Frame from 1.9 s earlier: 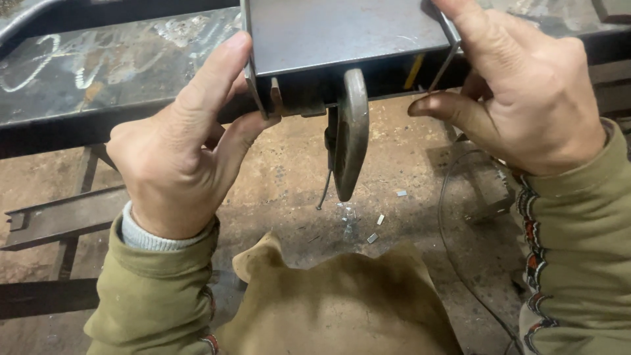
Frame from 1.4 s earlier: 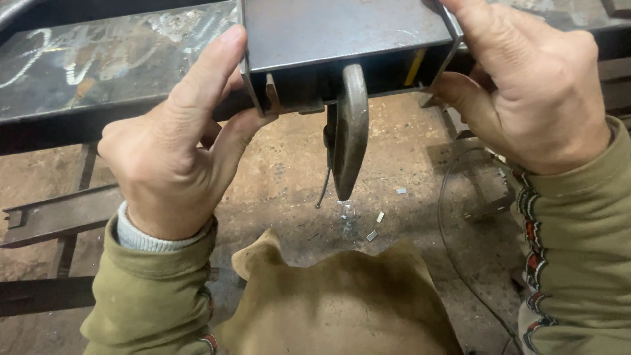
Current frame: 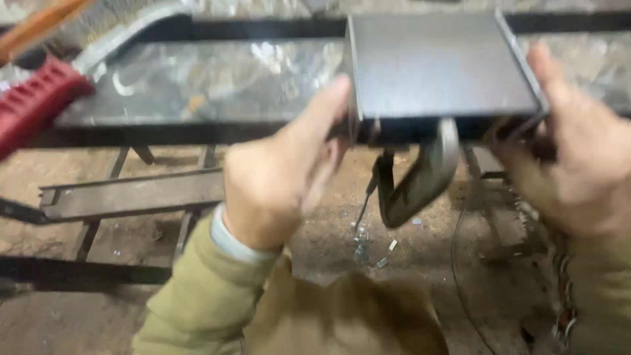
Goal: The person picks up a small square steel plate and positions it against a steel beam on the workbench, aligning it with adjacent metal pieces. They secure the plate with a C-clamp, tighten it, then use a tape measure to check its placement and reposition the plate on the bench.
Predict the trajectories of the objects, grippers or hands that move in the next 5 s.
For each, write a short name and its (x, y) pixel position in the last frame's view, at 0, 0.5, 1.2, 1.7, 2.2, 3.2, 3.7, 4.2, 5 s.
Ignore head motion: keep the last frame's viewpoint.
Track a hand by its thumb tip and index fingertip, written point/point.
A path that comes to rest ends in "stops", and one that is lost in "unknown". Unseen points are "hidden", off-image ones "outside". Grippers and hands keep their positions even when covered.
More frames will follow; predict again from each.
narrow steel side plate: (352, 81) (366, 50) outside hidden hidden hidden hidden hidden hidden
narrow steel side plate: (520, 74) (550, 108) outside hidden hidden outside hidden hidden hidden
left hand: (335, 130)/(335, 87) (329, 121)/(333, 56) unknown
right hand: (491, 134)/(534, 59) (590, 174)/(581, 94) unknown

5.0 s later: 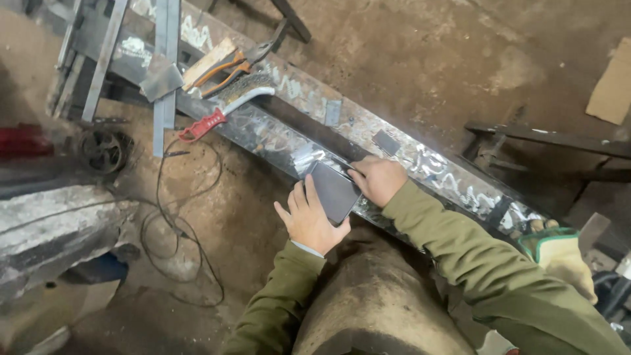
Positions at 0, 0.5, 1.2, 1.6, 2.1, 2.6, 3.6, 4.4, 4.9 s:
left hand: (347, 219)/(306, 176) (349, 219)/(307, 175) (346, 218)/(306, 176) (347, 218)/(308, 175) (347, 218)/(308, 176) (347, 219)/(308, 176) (348, 213)/(308, 171) (312, 178)/(312, 169) (310, 176)/(310, 167)
right hand: (351, 174)/(353, 167) (341, 174)/(337, 167) (340, 175)/(328, 164) (340, 177)/(317, 151) (344, 182)/(318, 159) (348, 191)/(348, 173) (364, 205)/(351, 171) (374, 198)/(348, 164) (374, 196)/(347, 163)

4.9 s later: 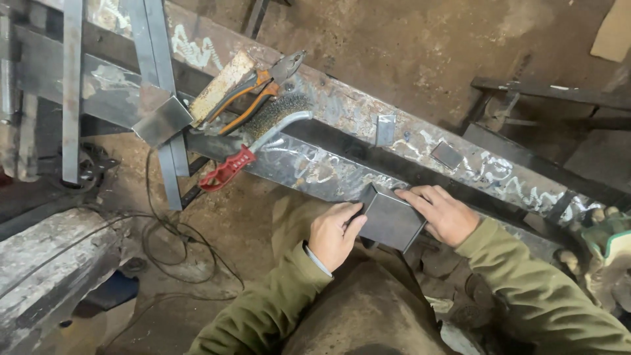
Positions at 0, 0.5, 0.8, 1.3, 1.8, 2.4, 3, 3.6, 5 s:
left hand: (364, 217)/(359, 204) (364, 216)/(359, 203) (366, 218)/(360, 204) (366, 219)/(360, 204) (363, 217)/(357, 204) (364, 209)/(368, 182) (367, 199)/(368, 181) stops
right hand: (429, 222)/(398, 191) (429, 220)/(397, 192) (428, 225)/(399, 194) (429, 225)/(398, 194) (423, 227)/(399, 195) (413, 231)/(408, 203) (415, 230)/(410, 203) (416, 228)/(413, 204) (401, 246)/(423, 208)

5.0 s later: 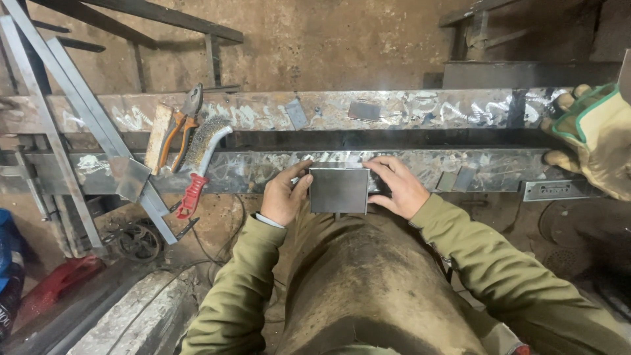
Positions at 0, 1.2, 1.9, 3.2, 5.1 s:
narrow steel side plate: (368, 191) (369, 193) (353, 197) (351, 210) (346, 221)
rectangular steel strip: (339, 167) (339, 167) (326, 174) (326, 195) (325, 197)
left hand: (311, 178)/(309, 161) (310, 179)/(309, 162) (303, 183)/(303, 168) (304, 197)/(305, 185) (300, 195)/(299, 185)
right hand: (369, 205)/(366, 161) (366, 219)/(368, 165) (357, 218)/(355, 166) (366, 197)/(358, 173) unknown

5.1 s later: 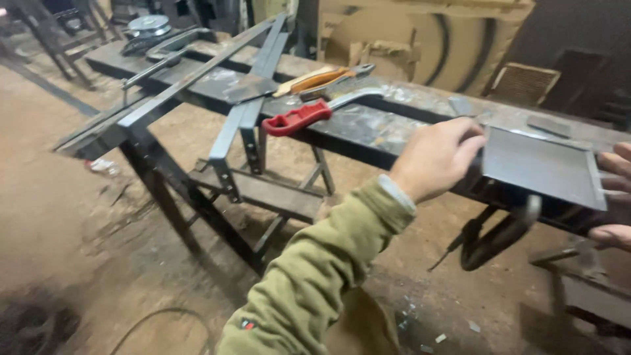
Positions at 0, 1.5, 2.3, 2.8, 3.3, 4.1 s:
narrow steel side plate: (480, 160) (478, 170) (459, 161) (460, 169) stops
red tape measure: hidden hidden hidden (449, 337) (415, 328) outside
left hand: (478, 139)/(476, 136) (478, 157)/(483, 154) (456, 152)/(449, 140) outside/(477, 290) outside/(418, 308) outside/(398, 321)

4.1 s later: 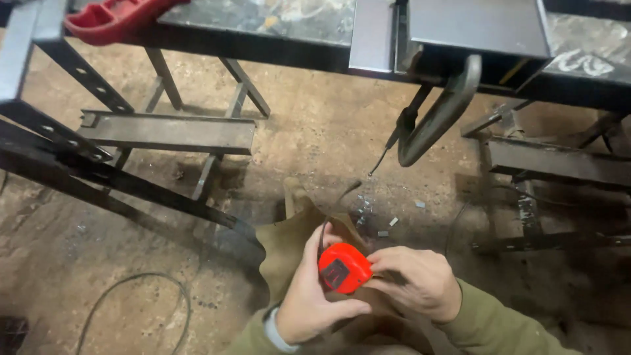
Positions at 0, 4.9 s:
red tape measure: (343, 268) (309, 92)
left hand: (365, 306)/(340, 235) (188, 192)/(201, 128)
right hand: (368, 282)/(376, 264) (510, 201)/(557, 153)

